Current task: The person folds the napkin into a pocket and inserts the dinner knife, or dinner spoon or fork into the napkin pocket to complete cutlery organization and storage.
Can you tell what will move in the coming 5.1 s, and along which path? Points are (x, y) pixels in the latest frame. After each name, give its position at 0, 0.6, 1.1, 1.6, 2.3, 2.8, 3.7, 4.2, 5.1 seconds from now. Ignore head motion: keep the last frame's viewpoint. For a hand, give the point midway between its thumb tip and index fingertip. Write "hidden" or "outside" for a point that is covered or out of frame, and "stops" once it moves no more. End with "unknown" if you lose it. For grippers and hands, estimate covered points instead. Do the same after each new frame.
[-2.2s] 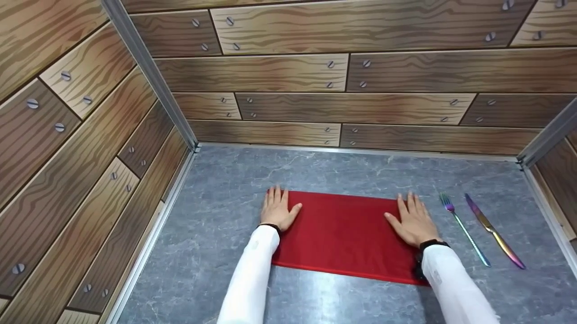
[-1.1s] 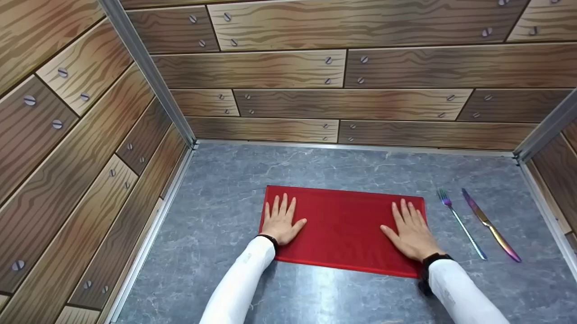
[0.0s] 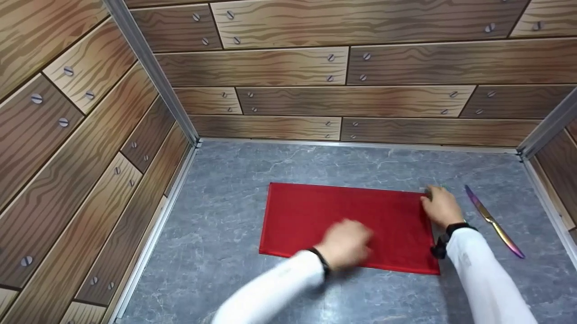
red cloth napkin: (348, 224) (348, 224) (348, 225) (348, 225) (354, 226) (374, 233) (375, 239) (364, 241) (362, 239)
left hand: (369, 247) (441, 278) (440, 279) (443, 278) (443, 266) (458, 255) (380, 261) (343, 267) (324, 268)
right hand: (427, 194) (428, 202) (426, 197) (426, 197) (431, 197) (448, 188) (374, 184) (340, 198) (338, 200)

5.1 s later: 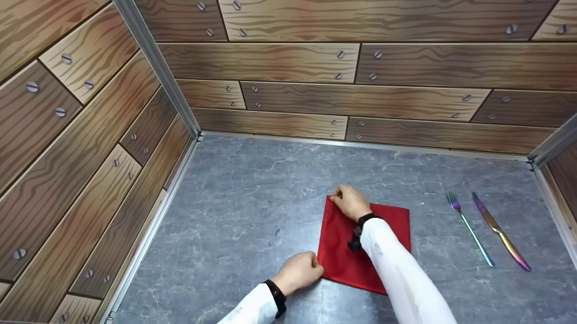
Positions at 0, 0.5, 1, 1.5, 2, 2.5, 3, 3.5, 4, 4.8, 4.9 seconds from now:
left hand: (324, 271) (323, 270) (323, 265) (336, 242) (336, 243) (336, 243) (348, 220) (345, 214) (344, 215) (338, 213) (338, 212)
right hand: (340, 201) (340, 201) (340, 202) (340, 202) (362, 207) (394, 207) (393, 210) (394, 222) (395, 222) (389, 220) unknown

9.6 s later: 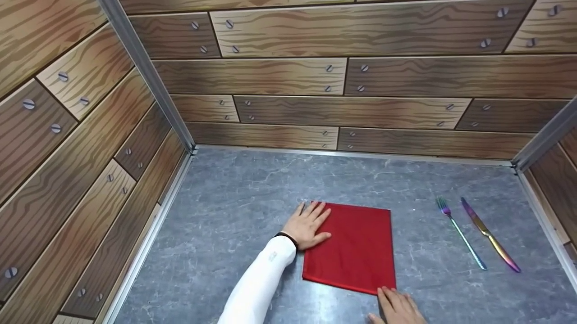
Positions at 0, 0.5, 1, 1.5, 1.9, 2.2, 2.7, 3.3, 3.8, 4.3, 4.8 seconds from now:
red cloth napkin: (351, 246) (350, 244) (344, 240) (343, 239) (342, 232) stops
left hand: (337, 224) (324, 224) (312, 246) (317, 269) (320, 271) (321, 271) (323, 269) (332, 264) (364, 269) (371, 269) (369, 260)
right hand: (376, 304) (387, 283) (390, 245) (383, 228) (379, 218) (379, 216) unknown

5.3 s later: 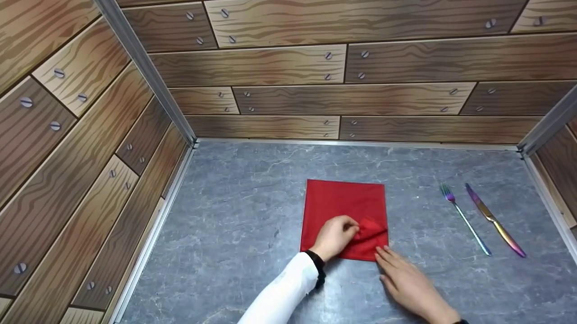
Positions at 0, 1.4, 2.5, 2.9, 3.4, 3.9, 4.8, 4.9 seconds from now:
left hand: (364, 229) (321, 198) (315, 201) (315, 202) (316, 198) (330, 230) (329, 247) (328, 246)
right hand: (383, 266) (379, 265) (380, 266) (380, 266) (379, 266) (379, 237) unknown

